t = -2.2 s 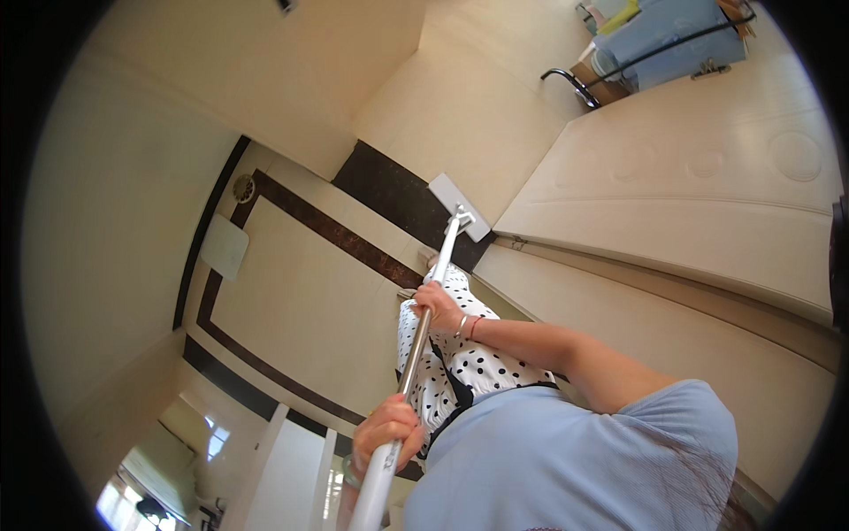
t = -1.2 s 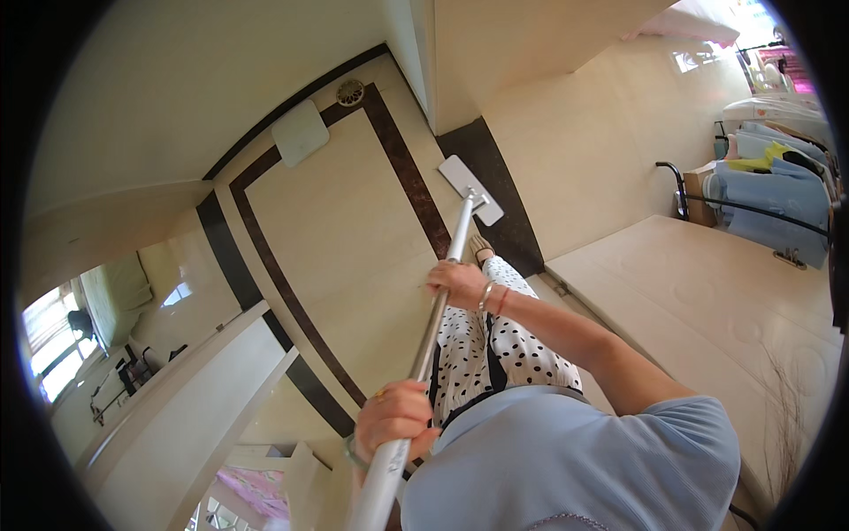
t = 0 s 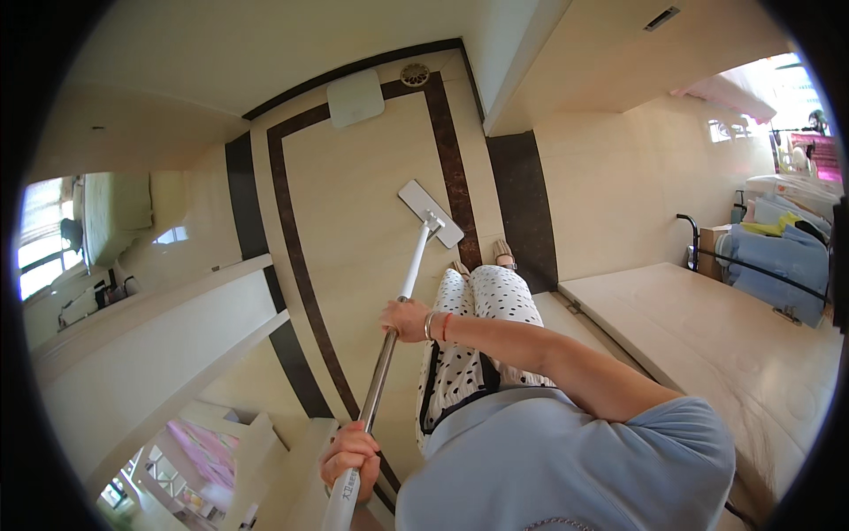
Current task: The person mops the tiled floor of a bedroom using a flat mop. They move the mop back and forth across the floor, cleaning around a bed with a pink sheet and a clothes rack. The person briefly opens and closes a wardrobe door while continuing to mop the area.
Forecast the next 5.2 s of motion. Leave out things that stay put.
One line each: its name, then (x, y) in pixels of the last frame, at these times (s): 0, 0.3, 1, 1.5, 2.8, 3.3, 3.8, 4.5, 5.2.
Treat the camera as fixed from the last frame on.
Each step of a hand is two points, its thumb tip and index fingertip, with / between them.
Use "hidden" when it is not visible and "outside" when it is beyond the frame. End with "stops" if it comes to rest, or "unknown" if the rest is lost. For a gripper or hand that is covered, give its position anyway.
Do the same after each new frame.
white flat mop with metal handle: (403, 300) (450, 306) (488, 315) (404, 311) (450, 148) (442, 311) (445, 360) (435, 282) (386, 322)
left hand: (380, 453)/(366, 464) (417, 388)/(405, 398) (459, 386)/(446, 390) (394, 424)/(378, 432) (469, 174)/(457, 188) (465, 409)/(466, 421) (477, 454)/(477, 465) (451, 358)/(451, 365) (415, 418)/(424, 425)
right hand: (393, 331)/(391, 329) (457, 293)/(456, 292) (480, 302)/(487, 304) (396, 296)/(403, 296) (444, 156)/(455, 152) (453, 307)/(454, 304) (462, 344)/(460, 340) (443, 263)/(443, 261) (407, 303)/(405, 300)

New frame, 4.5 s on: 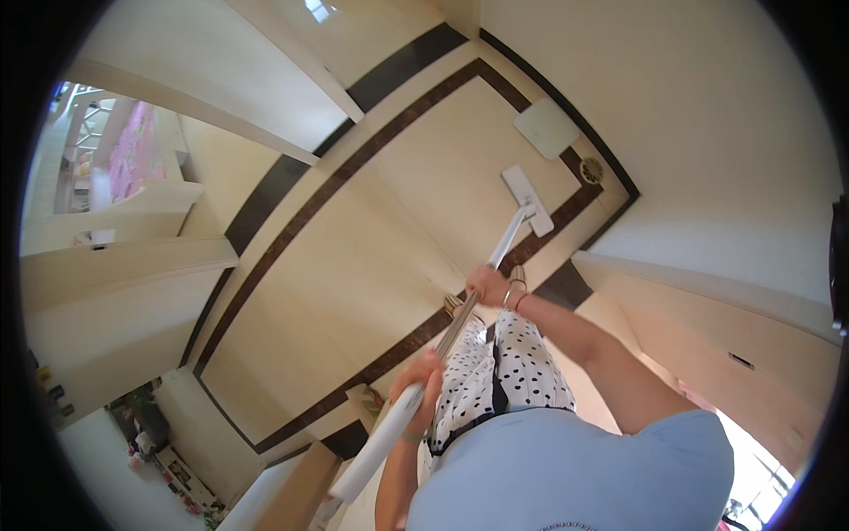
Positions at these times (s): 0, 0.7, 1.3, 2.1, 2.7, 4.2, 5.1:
white flat mop with metal handle: (468, 305) (426, 292) (470, 114) (384, 347) (401, 364) (308, 396) (350, 370)
left hand: (439, 372)/(435, 377) (405, 399)/(396, 407) (473, 121)/(467, 129) (343, 442)/(351, 453) (362, 463)/(362, 473) (303, 470)/(290, 478) (305, 441)/(297, 448)
right hand: (471, 293)/(473, 292) (429, 287)/(431, 283) (465, 126)/(471, 122) (402, 345)/(399, 341) (410, 349)/(423, 342) (332, 389)/(331, 384) (380, 346)/(383, 346)

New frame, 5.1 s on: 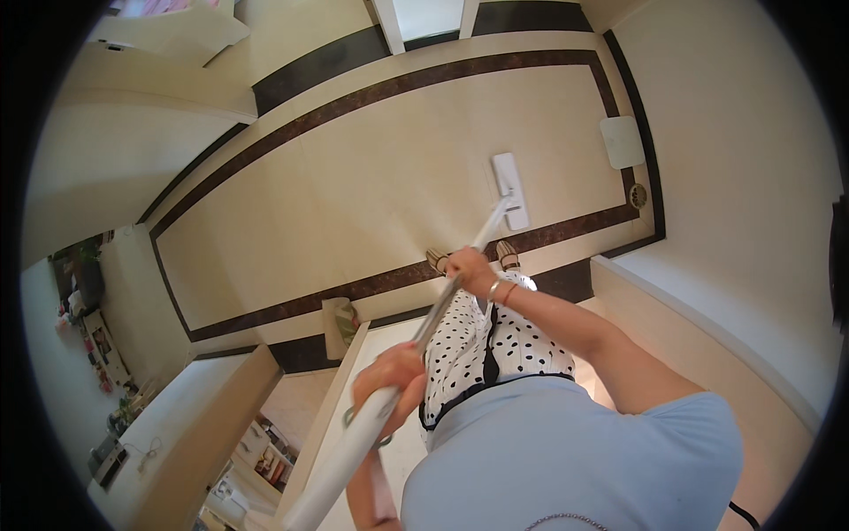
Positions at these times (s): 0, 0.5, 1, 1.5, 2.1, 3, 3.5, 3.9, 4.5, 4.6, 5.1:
white flat mop with metal handle: (450, 292) (369, 316) (543, 270) (431, 292) (414, 276) (459, 133) (347, 203) (408, 130) (461, 62) (434, 80) (360, 231)
left hand: (426, 378)/(415, 388) (381, 428)/(366, 441) (535, 325)/(529, 328) (394, 377)/(384, 384) (404, 381)/(386, 386) (425, 158)/(420, 160) (320, 266)/(313, 286) (388, 172)/(368, 180) (457, 63)/(444, 61) (425, 94)/(411, 92) (367, 314)/(368, 331)
right hand: (449, 271)/(455, 273) (365, 299)/(370, 297) (535, 248)/(541, 249) (432, 271)/(435, 274) (418, 255)/(425, 255) (458, 148)/(465, 148) (357, 234)/(357, 231) (411, 152)/(416, 152) (465, 72)/(471, 72) (440, 91)/(446, 90) (377, 233)/(374, 233)

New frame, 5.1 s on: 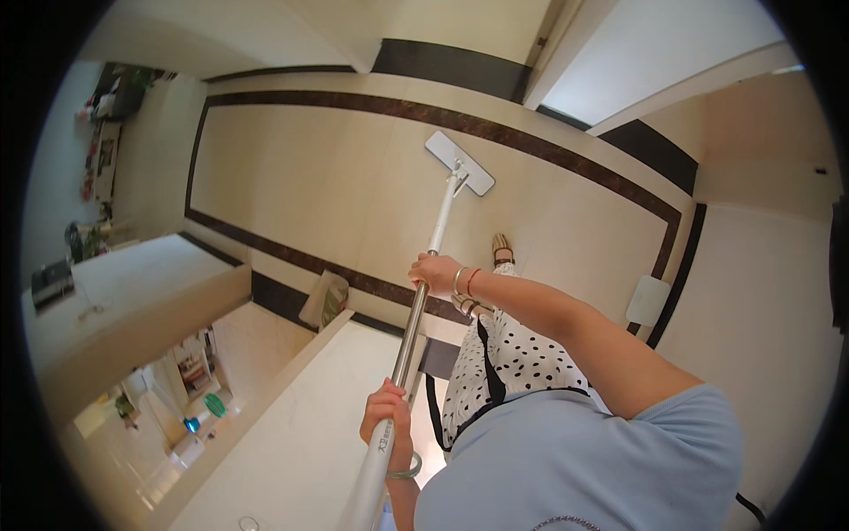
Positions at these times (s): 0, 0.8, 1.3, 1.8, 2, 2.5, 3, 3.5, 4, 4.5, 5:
white flat mop with metal handle: (419, 300) (434, 369) (528, 340) (395, 382) (398, 376) (470, 418) (458, 445) (430, 474) (429, 473) (428, 437) (422, 450)
left hand: (406, 402)/(401, 413) (406, 455)/(398, 462) (504, 400)/(497, 403) (375, 482)/(367, 486) (415, 477)/(402, 483) (501, 510)/(486, 514) outside outside outside (440, 514)/(436, 521) outside
right hand: (423, 287)/(421, 285) (445, 344)/(446, 343) (535, 311)/(542, 313) (392, 352)/(397, 354) (382, 346)/(395, 345) (448, 394)/(462, 388) (460, 400)/(461, 400) (427, 426)/(435, 431) (428, 432)/(437, 432) (419, 383)/(429, 386) (416, 396)/(426, 401)

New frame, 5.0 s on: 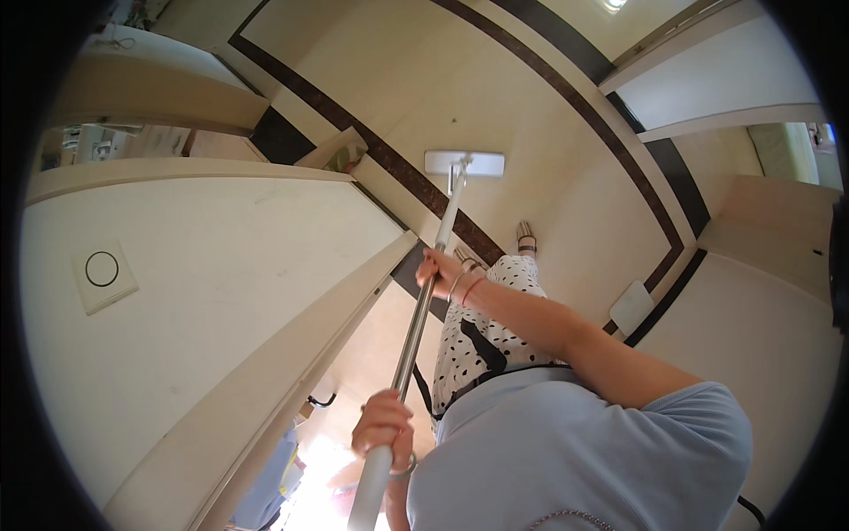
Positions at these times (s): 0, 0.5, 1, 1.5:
white flat mop with metal handle: (426, 295) (420, 327) (442, 225) (471, 87)
left hand: (408, 425)/(399, 435) (404, 461)/(388, 468) (444, 332)/(434, 351) (512, 114)/(510, 119)
right hand: (421, 250)/(431, 259) (414, 291)/(425, 297) (428, 202)/(438, 204) (446, 91)/(454, 94)

